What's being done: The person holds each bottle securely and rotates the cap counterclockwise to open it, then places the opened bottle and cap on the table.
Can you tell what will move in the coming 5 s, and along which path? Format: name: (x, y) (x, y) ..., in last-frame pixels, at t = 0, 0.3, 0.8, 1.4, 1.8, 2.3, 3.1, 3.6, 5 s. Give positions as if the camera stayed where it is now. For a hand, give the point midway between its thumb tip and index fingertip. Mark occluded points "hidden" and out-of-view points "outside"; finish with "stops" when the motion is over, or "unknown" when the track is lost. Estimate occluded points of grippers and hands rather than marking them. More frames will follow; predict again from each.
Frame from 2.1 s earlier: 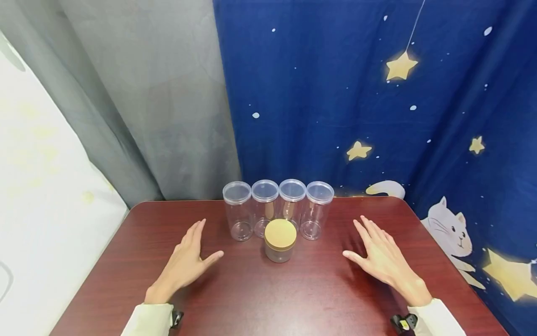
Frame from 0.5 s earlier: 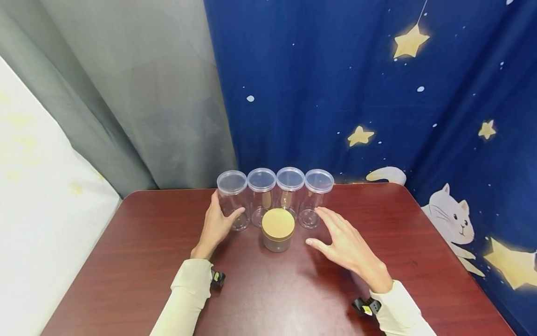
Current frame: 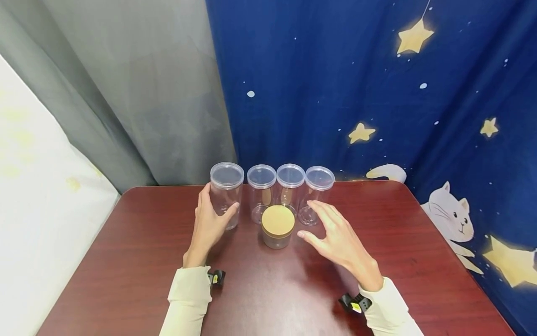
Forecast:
tall clear plastic jar: (227, 199) (233, 202) (249, 215) (272, 226) (273, 228) stops
clear plastic lid: (227, 174) (237, 178) (257, 191) (285, 213) (288, 217) (287, 219) (286, 222) (286, 224) (290, 221)
left hand: (218, 194) (225, 198) (245, 208) (266, 227) (268, 231) stops
right hand: (299, 219) (294, 212) (284, 207) (278, 213) (276, 216) (275, 218) (275, 224) (276, 227) (276, 219)

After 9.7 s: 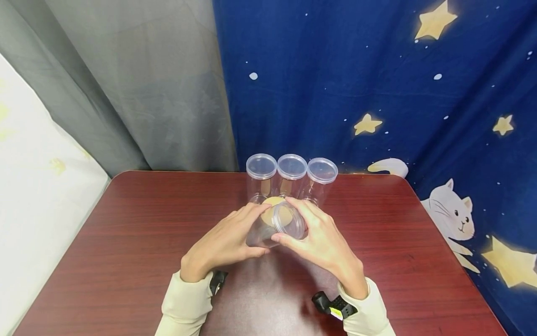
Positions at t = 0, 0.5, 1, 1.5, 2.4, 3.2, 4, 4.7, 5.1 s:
tall clear plastic jar: (271, 227) (271, 227) (270, 226) (269, 226) (267, 224) (263, 220) (251, 209) (234, 199) (226, 199)
clear plastic lid: (289, 220) (289, 220) (288, 220) (287, 220) (289, 219) (294, 217) (312, 209) (324, 205) (329, 205)
left hand: (265, 230) (264, 230) (264, 230) (265, 230) (263, 227) (257, 223) (246, 213) (229, 200) (221, 195)
right hand: (274, 220) (275, 219) (274, 219) (274, 220) (277, 219) (280, 218) (300, 209) (315, 207) (320, 208)

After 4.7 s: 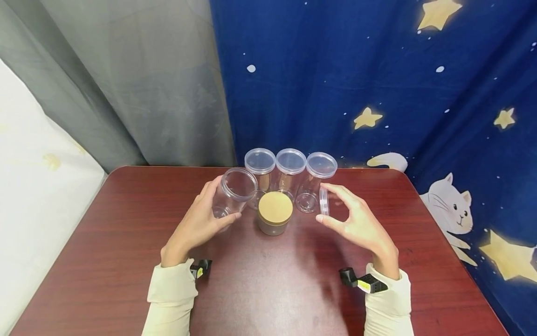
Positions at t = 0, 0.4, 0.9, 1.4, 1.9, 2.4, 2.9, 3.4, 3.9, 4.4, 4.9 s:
tall clear plastic jar: (232, 195) (224, 195) (216, 191) (215, 192) (211, 191) (212, 192) (210, 191) stops
clear plastic lid: (324, 201) (328, 200) (333, 205) (334, 211) (336, 214) (335, 213) (334, 213) (335, 213) (337, 214) stops
left hand: (227, 196) (219, 191) (210, 187) (208, 187) (205, 186) (204, 186) (202, 186) (201, 187) (196, 184) (193, 179) (206, 176)
right hand: (314, 203) (320, 203) (326, 207) (330, 211) (332, 214) (332, 212) (332, 212) (331, 212) (334, 213) stops

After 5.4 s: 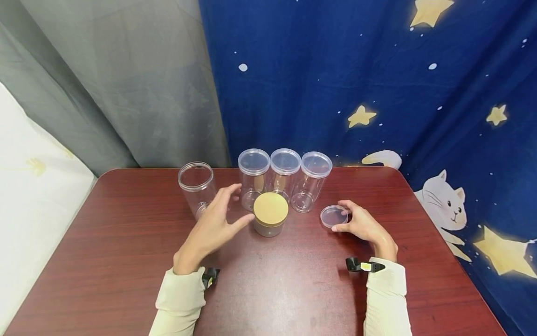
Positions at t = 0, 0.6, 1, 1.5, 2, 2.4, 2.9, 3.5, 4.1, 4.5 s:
left hand: (241, 202) (253, 214) (259, 216) (260, 214) (261, 213) (262, 216) (261, 212) (261, 210) (265, 214) (268, 216)
right hand: (331, 216) (330, 217) (330, 217) (329, 218) (328, 218) (328, 219) (327, 219) (328, 217) (328, 208) (301, 207)

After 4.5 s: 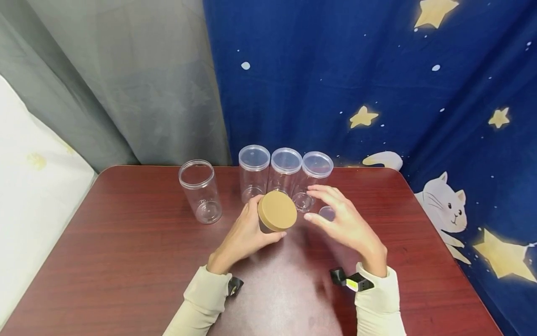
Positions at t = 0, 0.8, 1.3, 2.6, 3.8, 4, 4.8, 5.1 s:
right hand: (301, 207) (273, 212) (272, 214) (274, 220) (272, 213) (271, 212) (273, 217) (273, 217)

